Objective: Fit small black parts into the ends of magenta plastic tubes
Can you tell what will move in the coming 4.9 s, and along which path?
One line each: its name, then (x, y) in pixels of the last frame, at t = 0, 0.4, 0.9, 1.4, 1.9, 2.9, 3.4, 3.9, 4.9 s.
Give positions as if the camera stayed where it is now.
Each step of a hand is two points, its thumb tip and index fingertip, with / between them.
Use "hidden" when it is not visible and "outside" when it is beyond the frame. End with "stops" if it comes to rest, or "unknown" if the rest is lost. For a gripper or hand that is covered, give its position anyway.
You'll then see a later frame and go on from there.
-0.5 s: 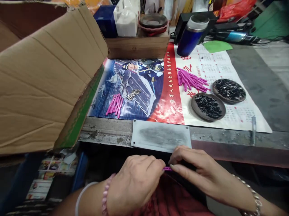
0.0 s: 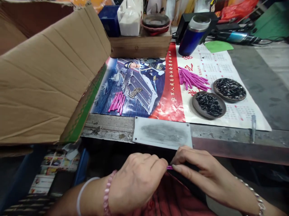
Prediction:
magenta plastic tube: (169, 167) (168, 170) (171, 164) hidden hidden (139, 156) (134, 147) (152, 148) (161, 146)
left hand: (162, 168)/(164, 173) (161, 168)/(163, 171) (162, 164)/(164, 167) (167, 162)/(169, 159) (156, 159)/(164, 158) (133, 156)/(139, 157) (130, 149)/(137, 149) (150, 149)/(155, 148) (162, 149)/(162, 148)
right hand: (175, 165)/(176, 173) (176, 171)/(171, 179) (175, 166)/(171, 165) (172, 158)/(179, 168) (165, 154)/(168, 163) (132, 98)/(134, 102) (142, 114)/(142, 117) (159, 149)/(156, 151) (167, 148)/(165, 148)

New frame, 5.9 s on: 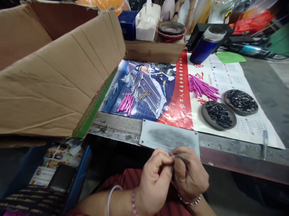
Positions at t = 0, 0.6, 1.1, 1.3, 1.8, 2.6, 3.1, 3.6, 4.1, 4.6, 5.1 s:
magenta plastic tube: (175, 159) (179, 166) (174, 166) (174, 166) (171, 166) hidden hidden hidden (171, 154) hidden hidden
left hand: (170, 162)/(175, 169) (172, 168)/(177, 173) (164, 168)/(172, 173) (166, 168)/(171, 176) (166, 168)/(169, 177) (169, 167)/(173, 172) (146, 130)/(152, 133) (153, 135)/(158, 138) (172, 157)/(168, 154) (162, 163)/(166, 159) (161, 165)/(166, 163)
right hand: (177, 155)/(173, 162) (179, 152)/(197, 146) (184, 157)/(181, 160) (179, 160)/(179, 168) (175, 161)/(178, 172) (174, 157)/(171, 176) (178, 165)/(179, 181) (171, 167)/(173, 179) (172, 158)/(169, 159) (167, 153)/(166, 166) (166, 153)/(167, 169)

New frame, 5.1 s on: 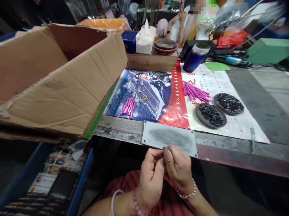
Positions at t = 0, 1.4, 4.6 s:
left hand: (164, 158)/(168, 157) (162, 158)/(168, 155) (195, 86)/(195, 83)
right hand: (167, 148)/(169, 162) (169, 151)/(168, 160) (189, 136)/(185, 138)

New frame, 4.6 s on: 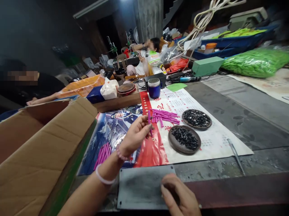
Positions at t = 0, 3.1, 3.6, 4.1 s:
magenta plastic tube: (149, 121) hidden hidden (133, 198)
right hand: (163, 188)/(161, 191) (177, 147)/(178, 144) (174, 145)/(177, 148) (150, 188)/(148, 187)

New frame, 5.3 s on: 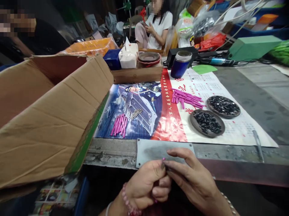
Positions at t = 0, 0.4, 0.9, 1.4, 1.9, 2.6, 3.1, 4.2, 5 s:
magenta plastic tube: (163, 161) (160, 159) (158, 158) (165, 169) (167, 177) (167, 178) hidden hidden hidden
left hand: (167, 161)/(167, 171) (171, 157)/(166, 168) (171, 156)/(166, 168) (165, 171)/(169, 175) (162, 177)/(167, 179) (163, 178)/(164, 180) (164, 178)/(168, 173) unknown
right hand: (174, 168)/(165, 162) (175, 165)/(168, 163) (178, 164)/(168, 163) (177, 166)/(176, 170) (170, 175)/(171, 181) (171, 177)/(172, 182) (168, 172)/(175, 183) (141, 112)/(143, 113) (168, 168)/(166, 172)

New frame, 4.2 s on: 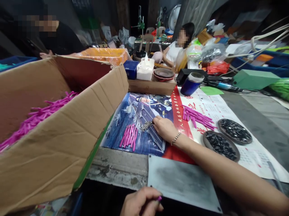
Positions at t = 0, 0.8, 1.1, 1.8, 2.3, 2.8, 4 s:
magenta plastic tube: hidden hidden (197, 204) (205, 202) (202, 204) (196, 206) (201, 210)
right hand: (153, 125)/(154, 125) (195, 198)/(193, 204) (215, 212)/(208, 214) (218, 210)/(216, 213) (205, 208)/(204, 208) (197, 206)/(197, 210) (199, 209)/outside

